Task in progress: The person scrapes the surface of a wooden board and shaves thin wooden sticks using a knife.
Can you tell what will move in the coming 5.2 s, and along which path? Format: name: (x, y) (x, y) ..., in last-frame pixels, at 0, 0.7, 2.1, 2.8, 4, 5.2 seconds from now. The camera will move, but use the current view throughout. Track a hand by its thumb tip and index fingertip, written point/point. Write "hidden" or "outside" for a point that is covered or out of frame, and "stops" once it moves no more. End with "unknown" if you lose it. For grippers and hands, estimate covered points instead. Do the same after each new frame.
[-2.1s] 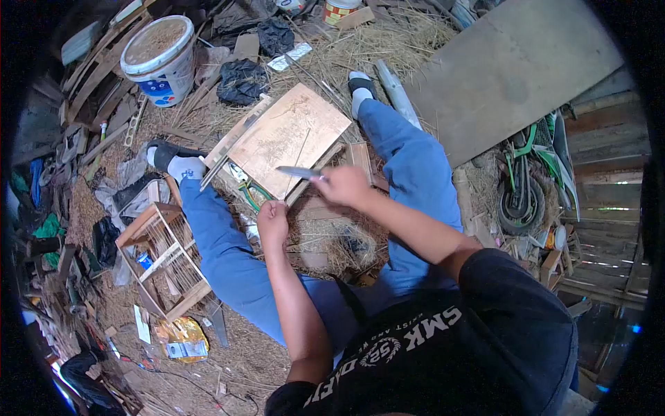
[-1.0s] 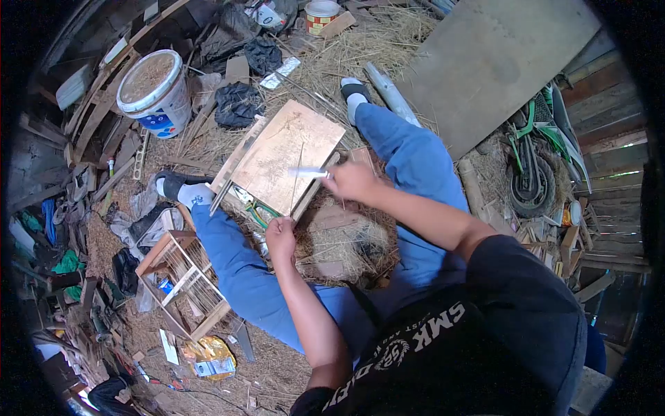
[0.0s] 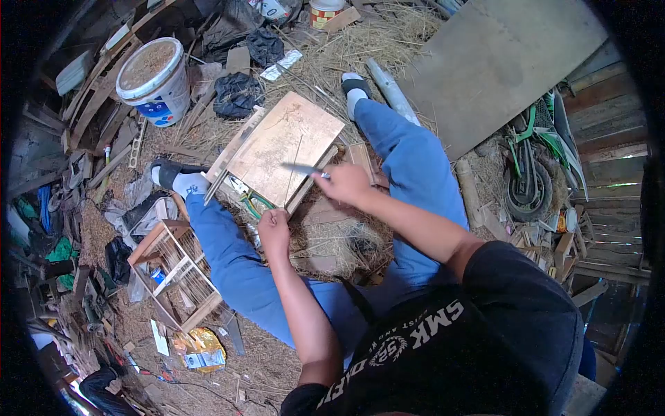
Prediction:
steel knife with dark handle: (308, 171) (300, 176) (303, 179) (325, 137) (302, 169) (335, 125)
right hand: (316, 174)/(330, 179) (309, 183)/(326, 184) (314, 180)/(329, 180) (327, 143)/(340, 151) (309, 176)/(325, 179) (337, 128)/(349, 144)

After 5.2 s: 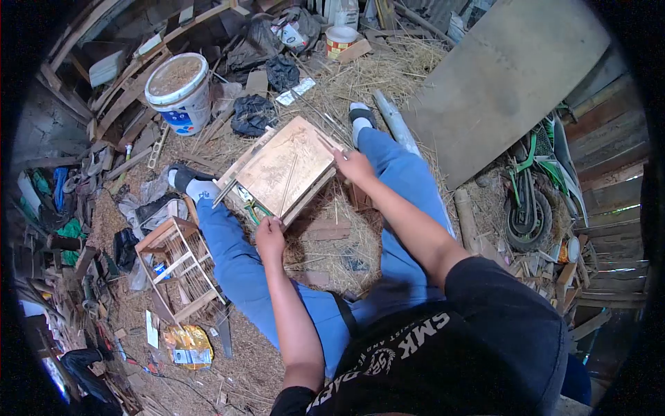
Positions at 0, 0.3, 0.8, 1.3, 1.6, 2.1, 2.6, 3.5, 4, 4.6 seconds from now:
steel knife with dark handle: (334, 148) (347, 116) (416, 96) (408, 133) (376, 238) (406, 167) (385, 260) (376, 264) (385, 167) (405, 165)
thin wooden stick: (288, 185) (302, 178) (361, 199) (381, 225) (382, 215) (393, 235) (378, 229) (368, 234) (372, 239) (382, 251)
left hand: (275, 217)/(279, 227) (289, 226)/(294, 232) (328, 259)/(333, 260) (377, 243)/(378, 252) (374, 249)/(379, 250) (386, 269)/(392, 269) (373, 270)/(375, 260) (364, 273)/(367, 265) (368, 264)/(379, 270) (373, 268)/(386, 272)
right hand: (334, 150)/(346, 166) (336, 131)/(333, 141) (395, 127)/(394, 129) (392, 192)/(383, 190) (406, 251)/(414, 234) (425, 203)/(439, 191) (406, 270)/(434, 246) (400, 273)/(420, 247) (410, 191)/(411, 210) (399, 228)/(387, 224)

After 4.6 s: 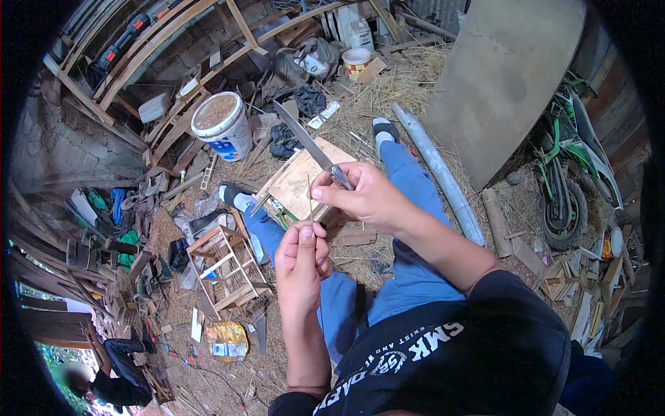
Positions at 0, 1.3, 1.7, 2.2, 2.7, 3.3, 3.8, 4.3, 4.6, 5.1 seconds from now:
steel knife with dark handle: (316, 152) (311, 225) (329, 159) (317, 185) (312, 231) (312, 229) (321, 188) (315, 218) (324, 174) (307, 172)
thin wooden stick: (311, 212) (309, 202) (304, 209) (306, 211) (305, 210) (302, 211) (302, 219) (301, 209) (294, 217) (294, 211)
left hand: (306, 225)/(322, 231) (312, 229)/(313, 220) (303, 228)/(309, 228) (306, 233)/(307, 228) (306, 234)/(306, 224) (302, 231)/(308, 229) (298, 232)/(309, 238) (301, 232)/(308, 233) (292, 230)/(301, 236) (290, 227)/(300, 233)
right hand: (314, 193)/(315, 194) (332, 234)/(355, 217) (341, 182)/(366, 180) (334, 198)/(356, 191) (331, 239)/(355, 223) (332, 235)/(356, 222) (339, 199)/(357, 196) (334, 226)/(358, 213) (336, 196)/(360, 187) (321, 181)/(340, 175)

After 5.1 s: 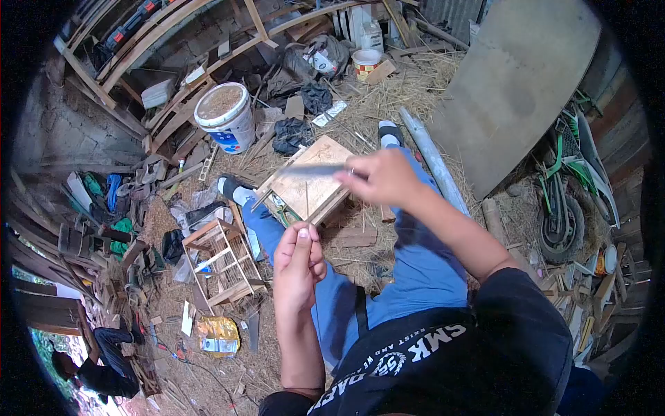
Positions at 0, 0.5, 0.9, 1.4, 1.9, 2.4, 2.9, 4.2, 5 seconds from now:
steel knife with dark handle: (322, 171) (306, 139) (343, 126) (340, 172) (334, 177) (333, 176) (329, 183) (327, 189) (322, 198)
thin wooden stick: (308, 211) (316, 194) (327, 177) (317, 196) stops
left hand: (303, 228)/(313, 234) (310, 207)/(323, 215) (314, 208)/(316, 211) (298, 217)/(297, 220) (299, 218)/(298, 221) stops
right hand: (337, 181)/(355, 176) (313, 175)/(318, 177) (337, 144)/(341, 147) (344, 176)/(346, 186) (337, 180)/(345, 186) (336, 180)/(344, 191) (331, 187)/(339, 197) (330, 193)/(337, 201) (327, 201)/(334, 209)

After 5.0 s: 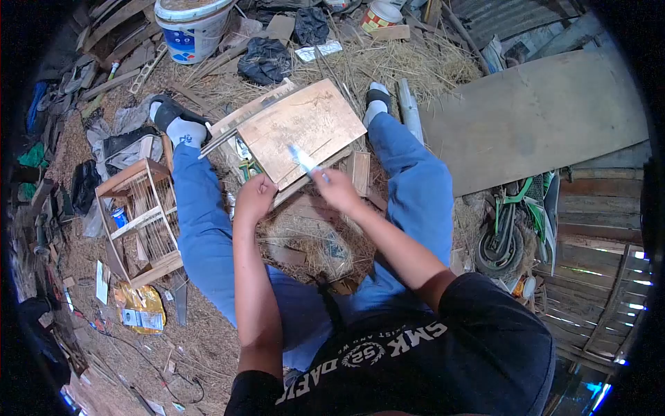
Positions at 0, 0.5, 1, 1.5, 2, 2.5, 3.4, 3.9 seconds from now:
steel knife with dark handle: (308, 163) (334, 142) (296, 174) (322, 148) (306, 163) (303, 165) (309, 159) (298, 169)
right hand: (316, 171)/(318, 181) (336, 152)/(337, 164) (306, 178)/(311, 186) (325, 157)/(327, 169) (312, 173)/(316, 183) (310, 173)/(314, 180) (314, 168)/(317, 180) (306, 176)/(311, 184)

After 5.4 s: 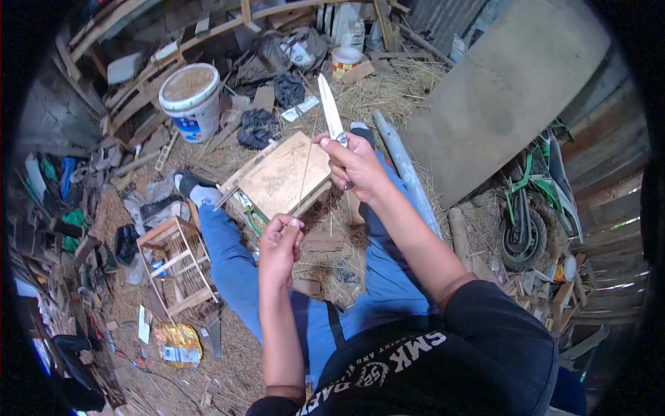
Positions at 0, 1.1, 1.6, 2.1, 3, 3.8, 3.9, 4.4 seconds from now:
steel knife with dark handle: (335, 124) (411, 125) (433, 124) (427, 168) (398, 164) (366, 233) (358, 242) (363, 242)
thin wooden stick: (304, 182) (374, 200) (388, 209) (374, 218) (373, 232) (363, 214) stops
left hand: (297, 219)/(300, 225) (367, 223)/(368, 232) (373, 240)/(375, 244) (372, 229)/(376, 235) (376, 251)/(377, 240) (363, 249)/(362, 236) (362, 251)/(361, 237) (365, 248)/(364, 241)
right hand: (325, 142)/(317, 143) (396, 165)/(388, 160) (415, 166)/(405, 165) (438, 192)/(411, 184) (420, 193)/(430, 180) (397, 241)/(406, 218) (389, 253)/(399, 228) (392, 252)/(401, 230)

